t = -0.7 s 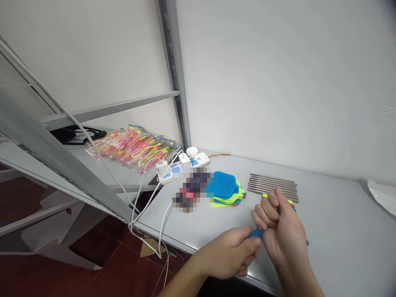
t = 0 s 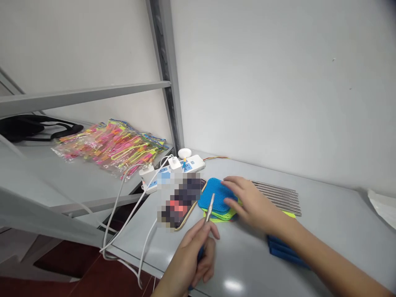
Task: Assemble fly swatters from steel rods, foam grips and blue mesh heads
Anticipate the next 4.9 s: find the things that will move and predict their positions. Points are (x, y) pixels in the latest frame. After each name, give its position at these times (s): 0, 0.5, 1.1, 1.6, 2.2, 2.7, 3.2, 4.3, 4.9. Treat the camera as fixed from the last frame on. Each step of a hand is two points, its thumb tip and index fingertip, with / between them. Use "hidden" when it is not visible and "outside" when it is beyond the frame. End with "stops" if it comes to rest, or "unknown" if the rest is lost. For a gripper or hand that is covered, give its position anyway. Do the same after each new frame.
telescopic steel rod: (210, 209) (207, 206) (386, 240) (322, 216) (316, 219) (330, 227) (326, 226) (332, 230) (324, 229)
blue foam grip: (200, 252) (203, 250) (336, 274) (310, 245) (305, 251) (315, 258) (311, 258) (316, 253) (316, 253)
blue mesh swatter head: (216, 195) (217, 196) (336, 189) (332, 199) (333, 201) (336, 201) (333, 200) (344, 207) (342, 209)
left hand: (210, 222)/(218, 239) (208, 219)/(216, 238) (363, 238)/(366, 278) (319, 220)/(333, 243) (316, 226)/(326, 243) (326, 230)/(343, 253) (323, 230)/(338, 253) (325, 228)/(328, 258) (323, 232)/(332, 257)
right hand: (227, 202)/(220, 184) (234, 213)/(224, 204) (349, 202)/(352, 209) (339, 205)/(348, 227) (345, 210)/(358, 234) (352, 210)/(362, 233) (351, 212)/(363, 234) (353, 221)/(367, 246) (340, 213)/(342, 230)

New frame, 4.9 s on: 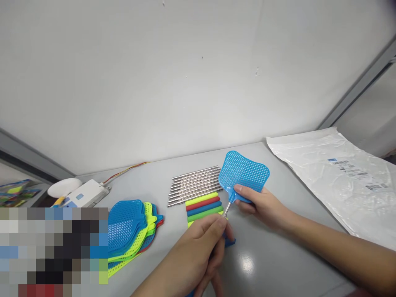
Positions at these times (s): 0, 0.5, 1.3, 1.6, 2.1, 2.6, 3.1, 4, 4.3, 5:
telescopic steel rod: (226, 211) (226, 221) (237, 202) (245, 196) (242, 199) (249, 186) (255, 185) (247, 166) (273, 170) (287, 153)
blue mesh swatter head: (243, 175) (245, 177) (257, 158) (271, 144) (267, 148) (299, 125) (315, 136) (376, 130) outside outside
left hand: (224, 216)/(235, 240) (222, 219)/(238, 245) (222, 219)/(228, 247) (230, 226)/(230, 251) (229, 221)/(230, 250) (223, 223)/(215, 255) (217, 223)/(212, 241) (169, 194)/(159, 202) (185, 195)/(177, 202) (156, 194)/(147, 201)
right hand: (236, 185)/(242, 201) (237, 194)/(241, 213) (251, 163)/(265, 176) (263, 150)/(277, 165) (241, 176)/(257, 202) (269, 141)/(278, 162) (240, 180)/(248, 208) (264, 150)/(269, 173) (252, 162)/(262, 188) (293, 136)/(303, 162)

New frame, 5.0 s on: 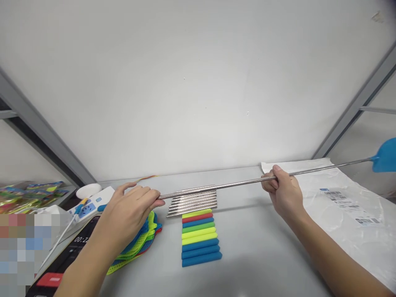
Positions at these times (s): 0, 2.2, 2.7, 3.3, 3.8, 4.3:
telescopic steel rod: (263, 179) (190, 190) (193, 184) (216, 190) (268, 187) (267, 191)
blue mesh swatter head: (386, 157) (312, 175) (325, 164) (343, 176) (369, 162) (342, 161)
right hand: (272, 166)/(280, 188) (273, 170)/(260, 177) (286, 161)/(273, 169) (274, 174)/(261, 183) (274, 173)/(264, 186) (239, 192)/(219, 201)

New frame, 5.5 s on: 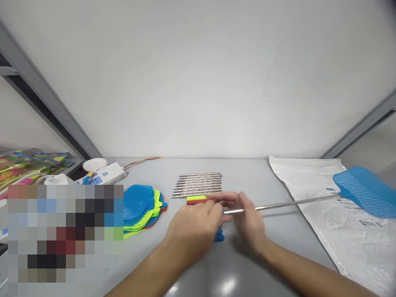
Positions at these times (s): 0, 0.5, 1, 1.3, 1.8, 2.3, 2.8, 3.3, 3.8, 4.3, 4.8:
telescopic steel rod: (278, 205) (265, 189) (248, 197) (237, 192) (228, 202) (219, 191) (231, 199) (246, 170) (250, 189) (247, 185) hidden
blue foam grip: hidden hidden hidden hidden hidden hidden hidden hidden (279, 237) (260, 226) (244, 228)
blue mesh swatter head: (368, 191) (342, 173) (310, 186) (287, 181) (270, 194) (261, 180) (287, 180) (224, 149) (239, 174) (241, 170) (243, 171)
left hand: (222, 213)/(215, 218) (210, 202)/(201, 207) (214, 206)/(207, 208) (209, 202)/(200, 208) (216, 208)/(211, 207) (207, 198)/(204, 201) (215, 205)/(220, 208) (218, 183)/(212, 173) (218, 203)/(216, 192) (220, 237)/(215, 225) (201, 216)/(196, 217)
right hand: (243, 191)/(218, 197) (285, 169)/(261, 167) (262, 181)/(232, 181) (267, 175)/(243, 172) (244, 191)/(221, 184) (257, 181)/(255, 193) (227, 202)/(219, 200) (251, 177)/(243, 166) (261, 200)/(252, 185) (255, 197)/(250, 181) (232, 183)/(232, 177)

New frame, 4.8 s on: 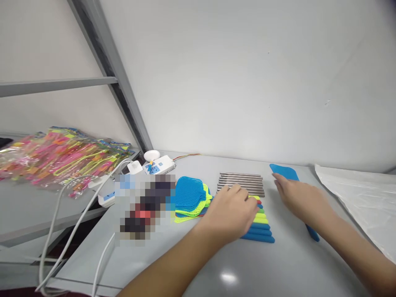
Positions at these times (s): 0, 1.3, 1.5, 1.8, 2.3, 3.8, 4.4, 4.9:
telescopic steel rod: hidden (273, 202) (269, 209) (276, 206) (270, 210) (321, 191) (373, 219) (370, 231)
blue foam grip: (257, 238) (257, 238) (257, 238) (257, 238) (257, 238) (276, 248) (285, 246) (284, 243)
left hand: (258, 212)/(249, 212) (206, 191)/(206, 184) (205, 193)/(206, 189) (232, 212)/(227, 208) (258, 247)/(252, 240) (279, 255)/(278, 247) (298, 258)/(291, 250) (292, 256)/(288, 252)
right hand: (278, 185)/(275, 179) (278, 203)/(272, 201) (276, 208)/(270, 206) (278, 207)/(273, 207) (275, 211)/(271, 211) (309, 197)/(323, 181) (374, 199)/outside (364, 218)/outside

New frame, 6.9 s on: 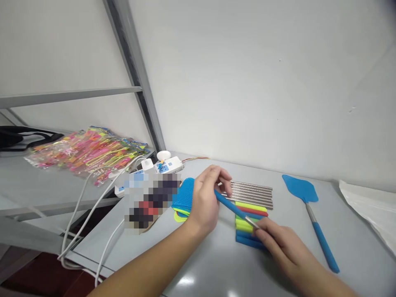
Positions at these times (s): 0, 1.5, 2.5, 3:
telescopic steel rod: (254, 224) (270, 245) (244, 248) (232, 260)
blue foam grip: (230, 205) (253, 220) (216, 263) (204, 252)
left hand: (218, 166)/(229, 180) (241, 191)/(259, 215) (199, 283)/(184, 292) (183, 199)/(207, 229)
right hand: (257, 231)/(259, 245) (267, 250)/(272, 274) unknown

